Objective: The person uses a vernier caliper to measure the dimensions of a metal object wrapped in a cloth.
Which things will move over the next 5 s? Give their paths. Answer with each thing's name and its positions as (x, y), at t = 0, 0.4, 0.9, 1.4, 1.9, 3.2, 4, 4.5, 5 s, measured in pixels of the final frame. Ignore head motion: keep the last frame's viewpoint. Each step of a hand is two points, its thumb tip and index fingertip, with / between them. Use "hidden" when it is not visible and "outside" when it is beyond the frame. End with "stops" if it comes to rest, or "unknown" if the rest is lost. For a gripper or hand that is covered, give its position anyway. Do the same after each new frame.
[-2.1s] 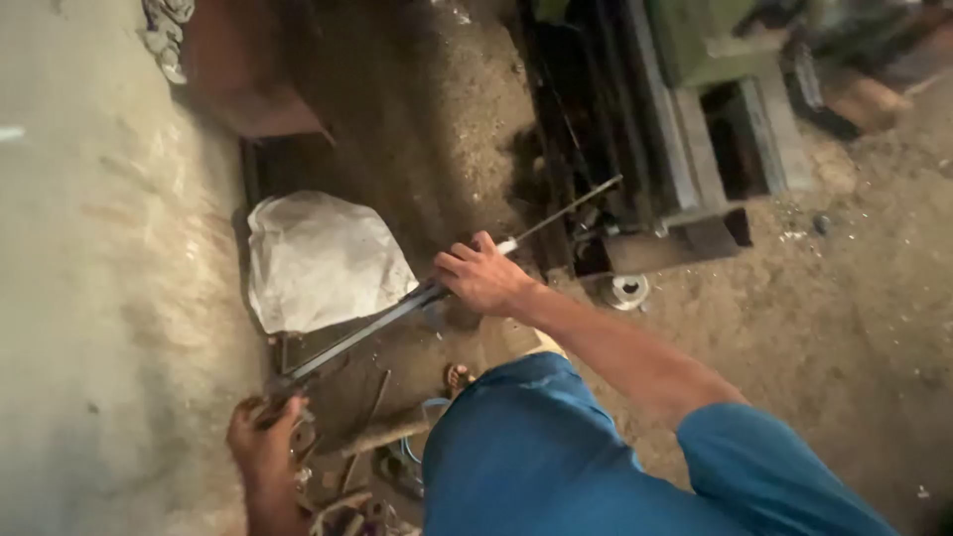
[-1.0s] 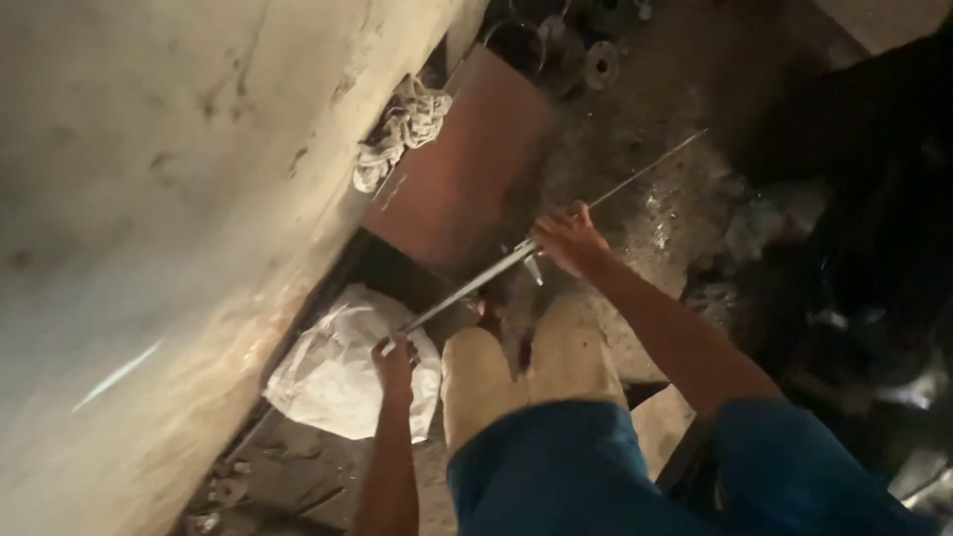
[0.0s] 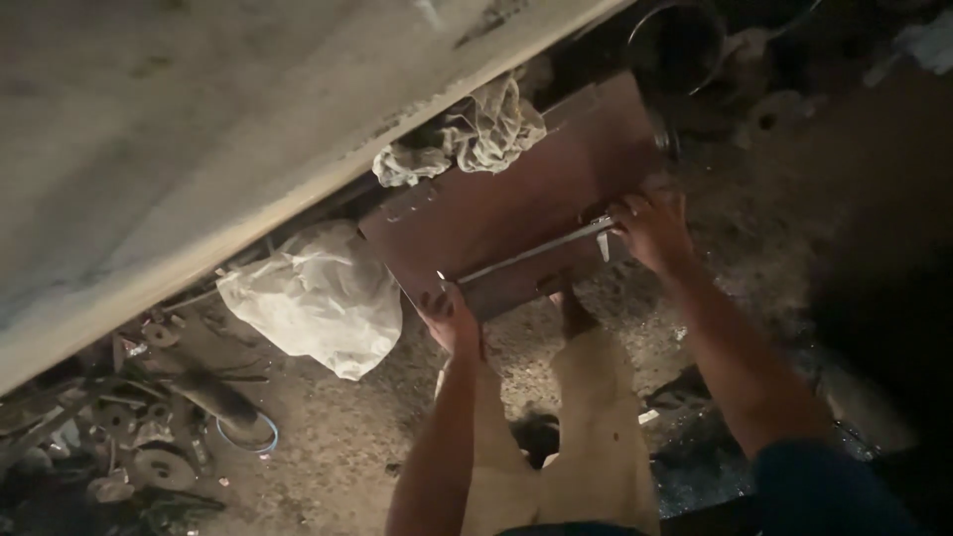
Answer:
dirty off-white cloth rag: (476, 134) (462, 142) (491, 198) (495, 181) (498, 237) (380, 251) (494, 203) (496, 218) (496, 173)
left hand: (452, 284)/(423, 291) (408, 374)/(387, 368) (429, 203)/(410, 191) (414, 304)/(405, 298) (479, 513)/(467, 516) (166, 494)/outside (470, 300)/(510, 280) (427, 337)/(451, 295) (525, 222)/(516, 210)
right hand: (617, 233)/(613, 210) (471, 148)/(492, 106) (519, 284)/(520, 283) (510, 265)/(550, 218) (516, 194)/(516, 177) (465, 197)/(485, 168) (553, 304)/(541, 290) (533, 268)/(528, 255) (543, 209)/(527, 206)

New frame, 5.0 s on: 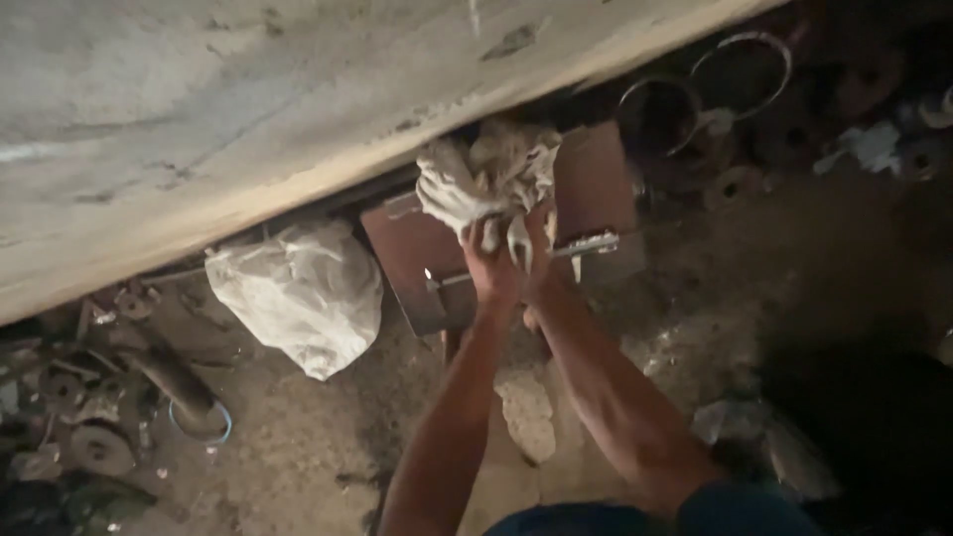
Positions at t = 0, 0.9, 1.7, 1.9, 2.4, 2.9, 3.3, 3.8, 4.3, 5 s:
long steel vernier caliper: (554, 252) (554, 252) (554, 252) (554, 252) (554, 252) (554, 252) (554, 252) (554, 252) (539, 262) (549, 283)
dirty off-white cloth rag: (485, 182) (470, 178) (475, 187) (480, 179) (492, 192) (492, 175) (479, 184) (498, 192) (455, 205) (482, 193)
left hand: (504, 221)/(498, 210) (498, 227)/(480, 202) (439, 223)/(461, 226) (439, 245)/(466, 227) (424, 246)/(471, 207) (461, 243)/(462, 224) (424, 223)/(445, 211) (513, 249)/(505, 233) (392, 223)/(416, 219) (439, 199)/(455, 200)
right hand: (522, 222)/(508, 215) (585, 219)/(504, 182) (487, 238)/(471, 218) (463, 218)/(466, 207) (469, 210)/(469, 192) (516, 247)/(483, 254) (557, 282)/(553, 290) (557, 267)/(555, 250) (599, 257)/(585, 234) (590, 264)/(569, 246)

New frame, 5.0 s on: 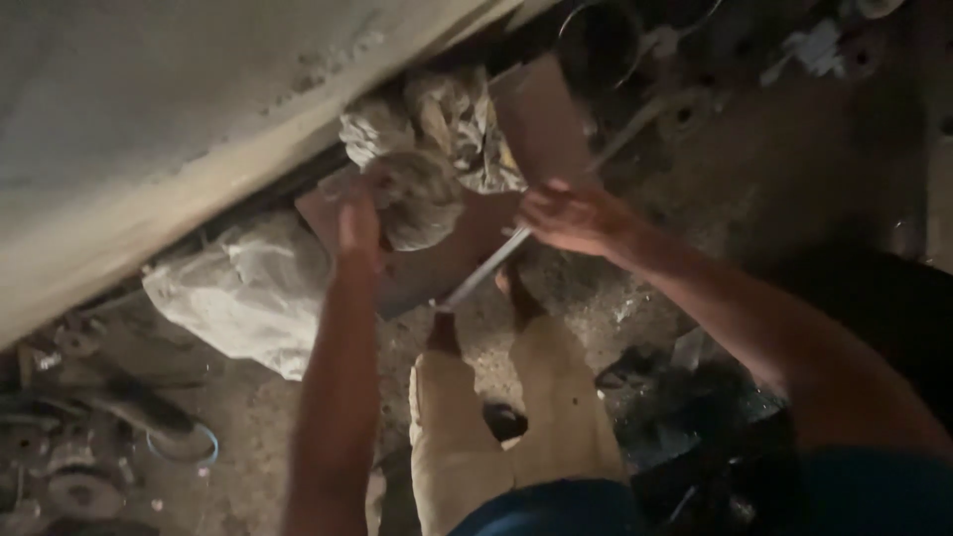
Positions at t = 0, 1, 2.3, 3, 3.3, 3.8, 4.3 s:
long steel vernier caliper: (509, 246) (454, 281) (449, 332) (475, 209) (476, 214) (482, 229) (526, 237)
dirty off-white cloth rag: (417, 161) (442, 156) (445, 138) (445, 154) (434, 155) (437, 134) (406, 160)
left hand: (368, 175)/(389, 174) (455, 223)/(473, 181) (403, 144)/(416, 103) (497, 228)/(498, 213) (432, 219)/(443, 203) (426, 150)/(406, 120) (342, 217)/(314, 218)
right hand: (547, 217)/(521, 201) (474, 238)/(459, 245) (445, 369)/(434, 359) (524, 233)/(517, 214) (532, 233)/(526, 210) (532, 246)/(521, 224) (594, 264)/(583, 234)

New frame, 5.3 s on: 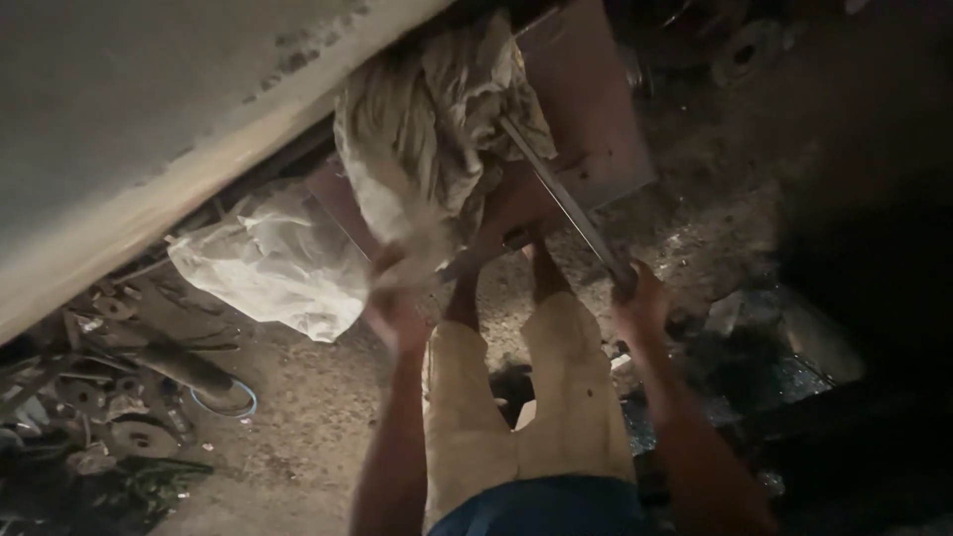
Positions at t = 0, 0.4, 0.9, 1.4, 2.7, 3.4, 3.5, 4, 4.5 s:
long steel vernier caliper: (581, 220) (573, 241) (559, 238) (547, 227) (582, 249) (555, 253) (550, 262) (567, 282) (574, 296)
dirty off-white cloth rag: (417, 149) (465, 140) (453, 127) (430, 120) (425, 147) (420, 137) (429, 130) (413, 137) (419, 147)
left hand: (386, 287)/(400, 261) (548, 195)/(553, 193) (540, 180)/(535, 165) (478, 149)/(472, 139) (408, 187)/(406, 166) (409, 162)/(408, 138) (389, 163)/(398, 147) (323, 161)/(340, 160) (422, 229)/(425, 201)
right hand: (620, 283)/(630, 261) (592, 284)/(600, 257) (579, 292)/(588, 263) (584, 287)/(589, 259) (621, 327)/(632, 303) (611, 319)/(621, 293) (608, 321)/(613, 293) (626, 345)/(629, 321) (644, 336)/(636, 305)

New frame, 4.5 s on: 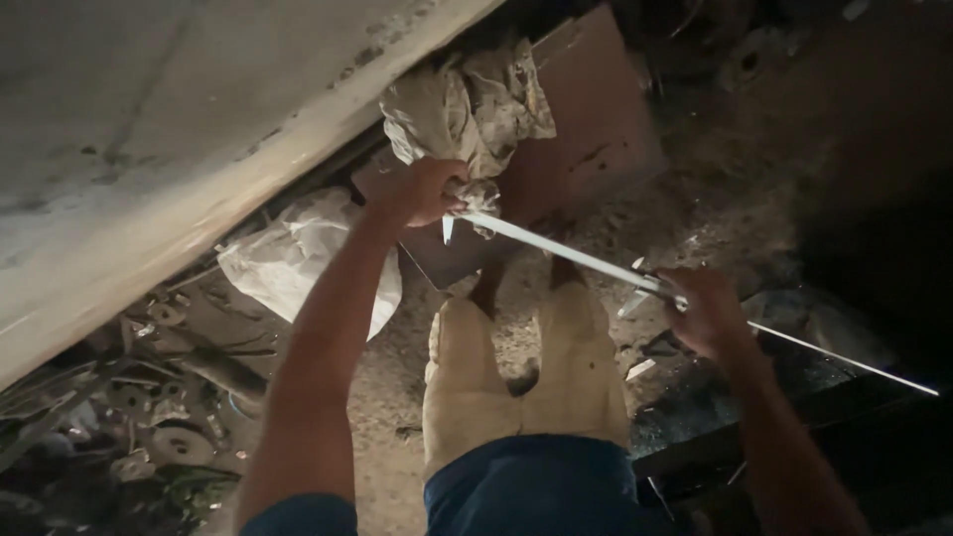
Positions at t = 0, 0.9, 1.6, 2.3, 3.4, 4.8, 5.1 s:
long steel vernier caliper: (599, 265) (615, 248) (616, 237) (561, 226) (537, 226) (594, 253) (618, 261)
left hand: (461, 205)/(463, 180) (479, 213)/(499, 200) (461, 190)/(473, 184) (490, 185)/(492, 162) (481, 161)/(465, 154) (424, 232)/(453, 235) (462, 266)/(476, 247)
right hand: (665, 299)/(657, 270) (674, 294)/(665, 255) (667, 273)/(662, 239) (595, 292)/(600, 270) (578, 277)/(583, 254) (667, 267)/(649, 226) (580, 303)/(549, 269)

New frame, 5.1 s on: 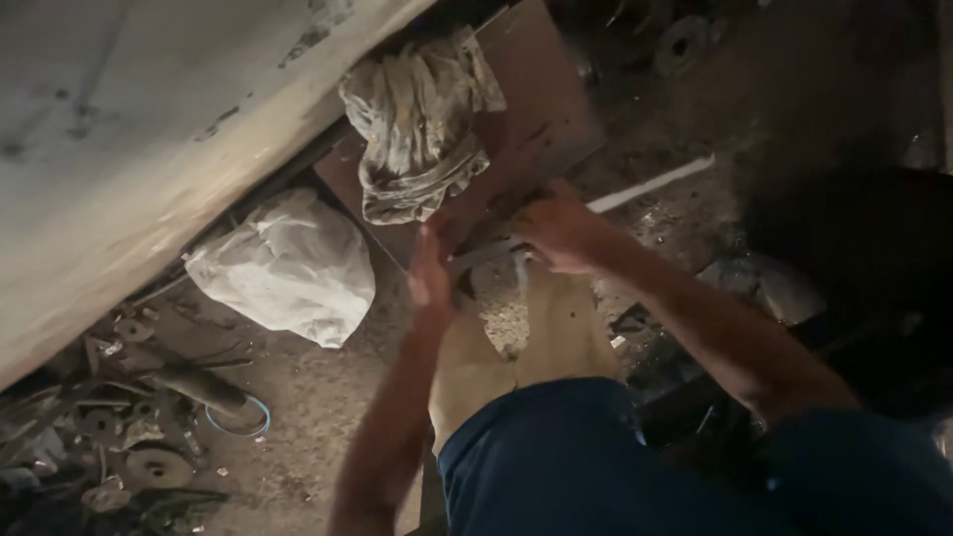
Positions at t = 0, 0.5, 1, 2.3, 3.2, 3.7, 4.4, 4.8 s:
long steel vernier caliper: (566, 217) (486, 198) (384, 210) (446, 194) (455, 194) (447, 214) (418, 233) (413, 270)
left hand: (426, 234)/(438, 219) (401, 251)/(428, 240) (321, 287)/(323, 277) (395, 259)/(424, 250) (394, 272)/(422, 257) (384, 288)/(413, 274) (342, 330)/(376, 313) (309, 360)/(349, 339)
right hand: (535, 257)/(505, 229) (439, 257)/(423, 251) (407, 252)/(375, 209) (418, 237)/(412, 230) (441, 221)/(431, 206) (443, 197)/(437, 187) (491, 161)/(467, 157) (410, 297)/(379, 285)

